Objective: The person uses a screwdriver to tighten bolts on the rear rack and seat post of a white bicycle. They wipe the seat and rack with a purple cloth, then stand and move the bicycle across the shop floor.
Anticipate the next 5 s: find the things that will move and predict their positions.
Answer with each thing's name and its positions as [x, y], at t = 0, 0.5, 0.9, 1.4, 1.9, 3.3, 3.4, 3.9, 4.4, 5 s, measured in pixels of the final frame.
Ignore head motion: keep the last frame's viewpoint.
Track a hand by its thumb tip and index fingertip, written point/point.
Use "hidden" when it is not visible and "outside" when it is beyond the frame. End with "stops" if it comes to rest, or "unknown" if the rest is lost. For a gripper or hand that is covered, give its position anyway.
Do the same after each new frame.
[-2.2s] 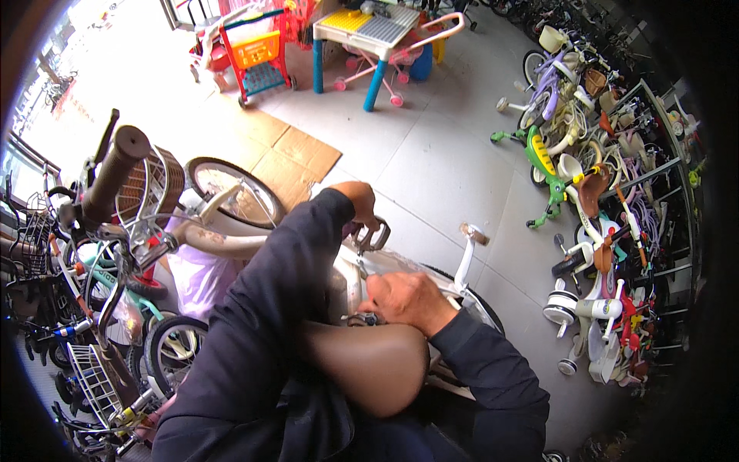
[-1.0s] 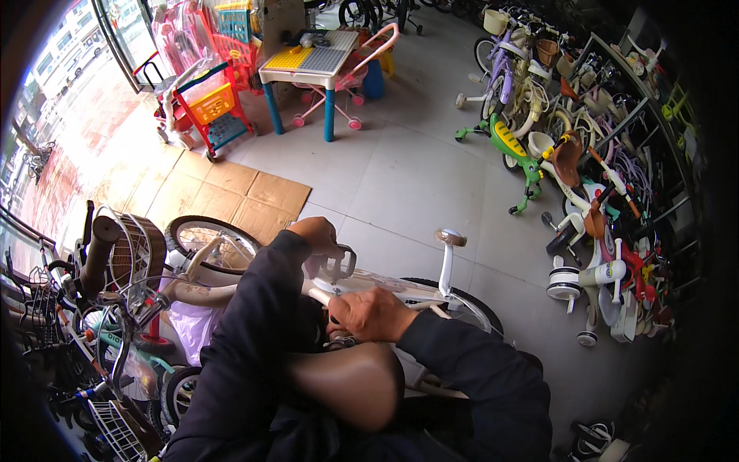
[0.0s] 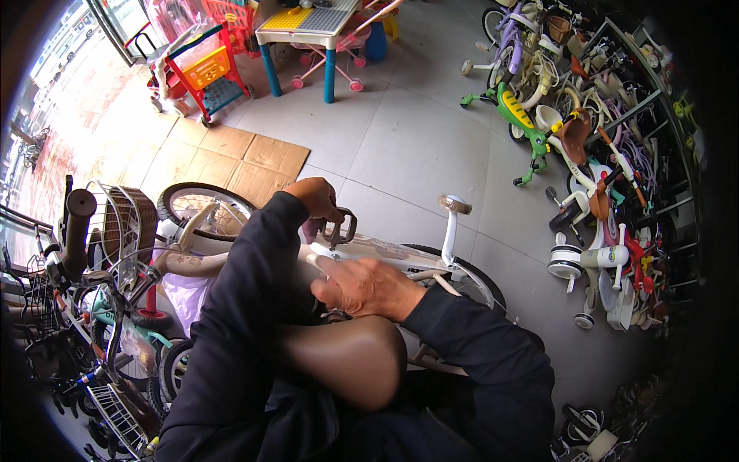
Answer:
red and black screwdriver: hidden hidden hidden hidden hidden [490, 225] [488, 226] [485, 230] [485, 230] [474, 224]
left hand: [338, 220]/[326, 218] [340, 220]/[327, 217] [340, 219]/[327, 218] [341, 219]/[327, 217] [340, 219]/[326, 218] [348, 212]/[336, 202] stops
right hand: [333, 287]/[336, 285] [335, 286]/[342, 285] [334, 291]/[340, 289] [332, 291]/[337, 289] [332, 296]/[340, 290] [491, 198]/[501, 206] [486, 203]/[496, 210] [484, 206]/[494, 214] [484, 204]/[493, 213] [472, 200]/[479, 189]

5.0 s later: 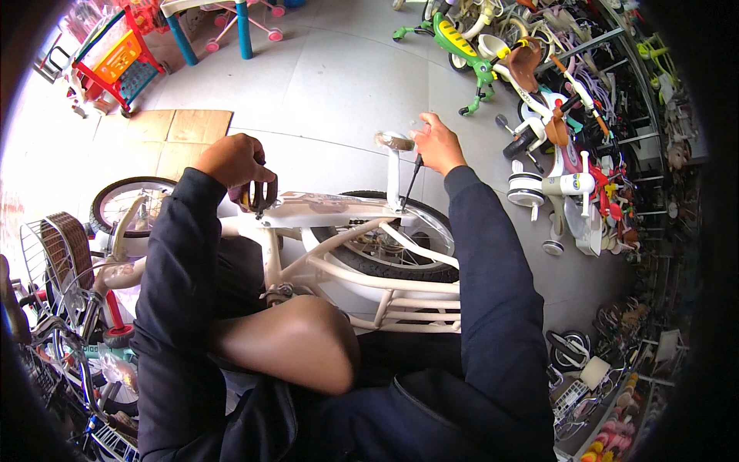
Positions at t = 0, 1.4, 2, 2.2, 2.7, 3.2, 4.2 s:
right hand: [413, 134]/[421, 121] [413, 135]/[423, 124] [414, 133]/[419, 124] [408, 131]/[411, 125] [413, 133]/[413, 131] [414, 118]/[415, 129] [423, 118]/[419, 129]

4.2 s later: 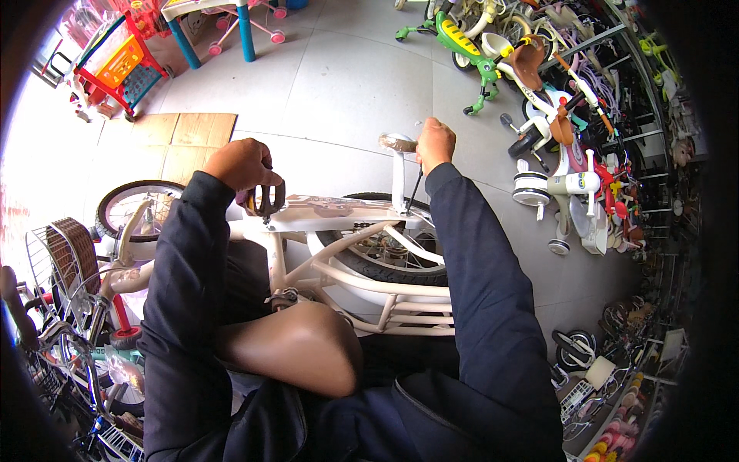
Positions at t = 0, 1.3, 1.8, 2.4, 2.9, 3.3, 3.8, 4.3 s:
red and black screwdriver: [421, 166] [420, 162] [418, 168] [419, 161] [415, 170] [411, 172] [371, 153] [340, 203]
purple cloth: [242, 198] [243, 198] [243, 198] [243, 198] [243, 197] [244, 197] [268, 202] hidden
brown bicycle pedal: [268, 198] [268, 198] [268, 198] [268, 197] [268, 197] [268, 196] [291, 194] [310, 185]
left hand: [276, 182]/[263, 171] [276, 182]/[264, 169] [277, 181]/[263, 170] [276, 181]/[262, 170] [275, 182]/[262, 171] [269, 191]/[262, 177] [294, 186]/[287, 172] [309, 176]/[302, 163]
right hand: [428, 119]/[424, 130] [416, 116]/[416, 131] [420, 119]/[415, 132] [418, 115]/[417, 134] [418, 116]/[414, 131] [405, 112]/[405, 132] [359, 107]/[356, 121] [321, 197]/[336, 192]

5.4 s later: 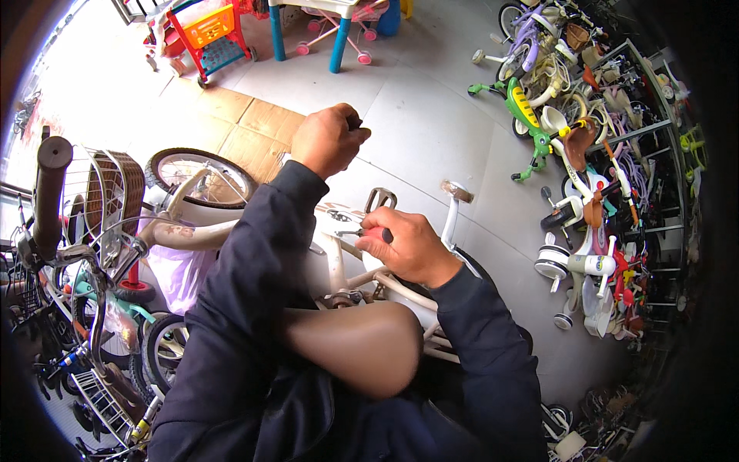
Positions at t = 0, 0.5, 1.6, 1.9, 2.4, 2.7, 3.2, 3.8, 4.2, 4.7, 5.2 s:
red and black screwdriver: [372, 233] [368, 235] [366, 240] [359, 253] [343, 246] hidden hidden hidden hidden [334, 294] [326, 286]
purple cloth: [353, 122] [365, 123] [365, 125] [366, 127] [366, 131] [365, 129] [369, 133] [370, 133] stops
left hand: [367, 131]/[355, 129] [374, 131]/[363, 129] [375, 134]/[363, 133] [375, 134]/[363, 133] [377, 139]/[365, 137] [376, 138]/[365, 137] [378, 141]/[367, 139] [379, 142]/[368, 138] [380, 144]/[369, 141] stops
right hand: [357, 242]/[370, 225] [356, 244]/[369, 225] [360, 247]/[368, 230] [359, 271]/[353, 255] [339, 272]/[348, 262] [337, 277]/[343, 263] [338, 270]/[347, 266] [344, 290]/[348, 281] [335, 267]/[340, 264] [342, 285]/[336, 278] [330, 274]/[330, 267]

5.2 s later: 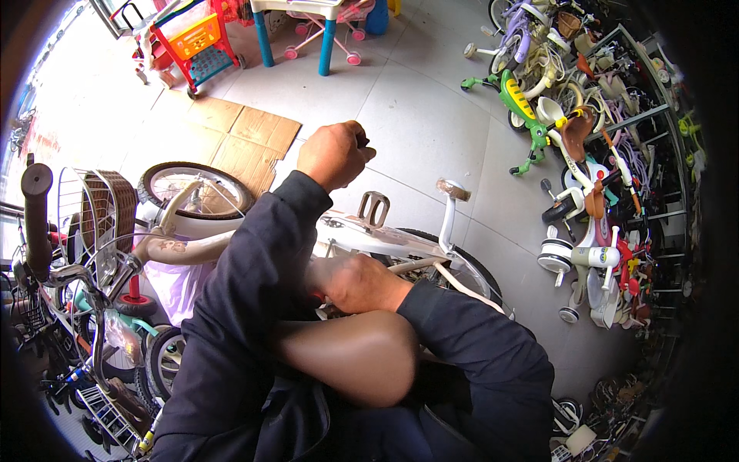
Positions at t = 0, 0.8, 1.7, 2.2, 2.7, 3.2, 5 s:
red and black screwdriver: [320, 296] hidden hidden hidden [423, 177] [441, 187] [442, 192]
purple cloth: [361, 141] [363, 142] [362, 143] [363, 143] [364, 144] [369, 159] hidden
left hand: [371, 152]/[363, 146] [373, 152]/[364, 146] [372, 152]/[361, 150] [373, 153]/[364, 149] [373, 156]/[363, 148] [376, 173]/[367, 166] [377, 188]/[365, 191]
right hand: [323, 283]/[323, 276] [327, 280]/[326, 270] [320, 279]/[319, 270] [317, 262]/[322, 255] [401, 176]/[417, 180] [430, 186]/[440, 184] [435, 188]/[445, 190]

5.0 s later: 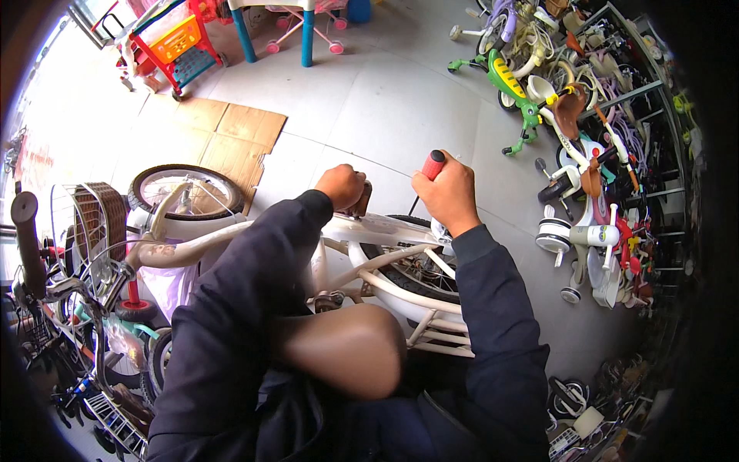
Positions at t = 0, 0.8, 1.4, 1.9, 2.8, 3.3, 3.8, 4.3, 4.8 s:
red and black screwdriver: [427, 176] [421, 170] [381, 141] [357, 115] [374, 117] [370, 124] [374, 121] stops
purple cloth: hidden hidden [401, 182] [408, 213] [389, 212] [444, 218] [460, 222] [439, 219] [404, 224]
brown bicycle pedal: [360, 199] [372, 207] [366, 204] stops
left hand: [363, 176]/[352, 180] [377, 212]/[367, 204] [398, 142]/[397, 163] [374, 106]/[369, 133] [392, 113]/[385, 134] [390, 114]/[384, 141] [392, 115]/[383, 140] [395, 119]/[385, 142] [396, 121]/[386, 142]
right hand: [420, 172]/[431, 174] [409, 170]/[423, 168] [385, 194]/[393, 176] [421, 217]/[424, 211] [396, 220]/[401, 214] [449, 225]/[454, 216] [465, 217]/[461, 213] [448, 220]/[444, 216] [424, 228]/[415, 218]

